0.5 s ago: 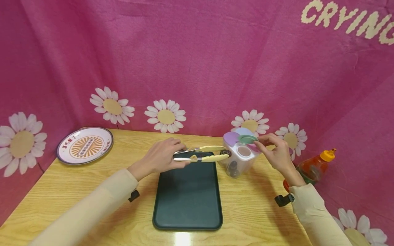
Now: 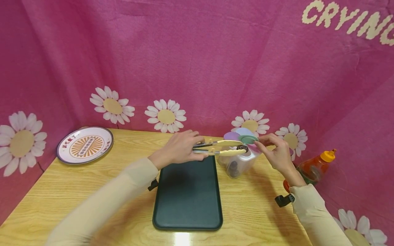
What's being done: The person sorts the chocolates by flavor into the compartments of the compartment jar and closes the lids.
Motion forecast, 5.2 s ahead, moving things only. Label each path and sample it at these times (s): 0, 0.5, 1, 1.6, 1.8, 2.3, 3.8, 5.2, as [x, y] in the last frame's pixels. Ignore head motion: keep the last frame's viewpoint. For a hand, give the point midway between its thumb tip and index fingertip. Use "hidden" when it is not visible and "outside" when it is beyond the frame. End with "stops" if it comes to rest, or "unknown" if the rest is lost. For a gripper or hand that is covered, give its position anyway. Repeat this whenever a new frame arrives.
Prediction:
metal tongs with yellow tips: [214, 148] [217, 147] [199, 147] [184, 152] [182, 156] [180, 158] [193, 142] [208, 148]
dark round chocolate: [200, 158] [200, 158] [200, 158] [200, 158] [200, 158] [200, 158] [217, 138] hidden
left hand: [207, 149] [210, 149] [194, 149] [181, 154] [180, 157] [178, 160] [186, 145] [204, 151]

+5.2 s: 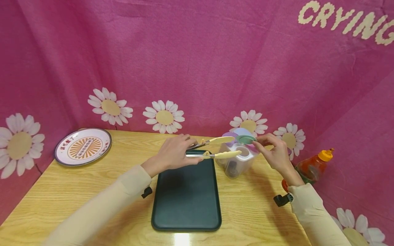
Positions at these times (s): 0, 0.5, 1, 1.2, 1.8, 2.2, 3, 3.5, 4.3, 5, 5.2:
metal tongs with yellow tips: [206, 148] [175, 148] [147, 149] [138, 151] [126, 157] [125, 159] [124, 161] stops
left hand: [202, 151] [173, 152] [144, 154] [135, 158] [124, 165] [124, 168] [124, 169] [141, 150] [209, 147] [241, 138] [244, 138]

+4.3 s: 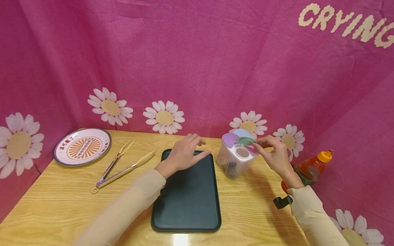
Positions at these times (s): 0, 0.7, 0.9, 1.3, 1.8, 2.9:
green flip lid of the compartment jar: [246, 141] [246, 141] [246, 140] [247, 143] [245, 147] [243, 151]
left hand: [209, 148] [241, 139] [244, 139] [243, 142] [242, 149] [240, 155]
right hand: [254, 144] [254, 143] [254, 143] [255, 145] [252, 151] [247, 156]

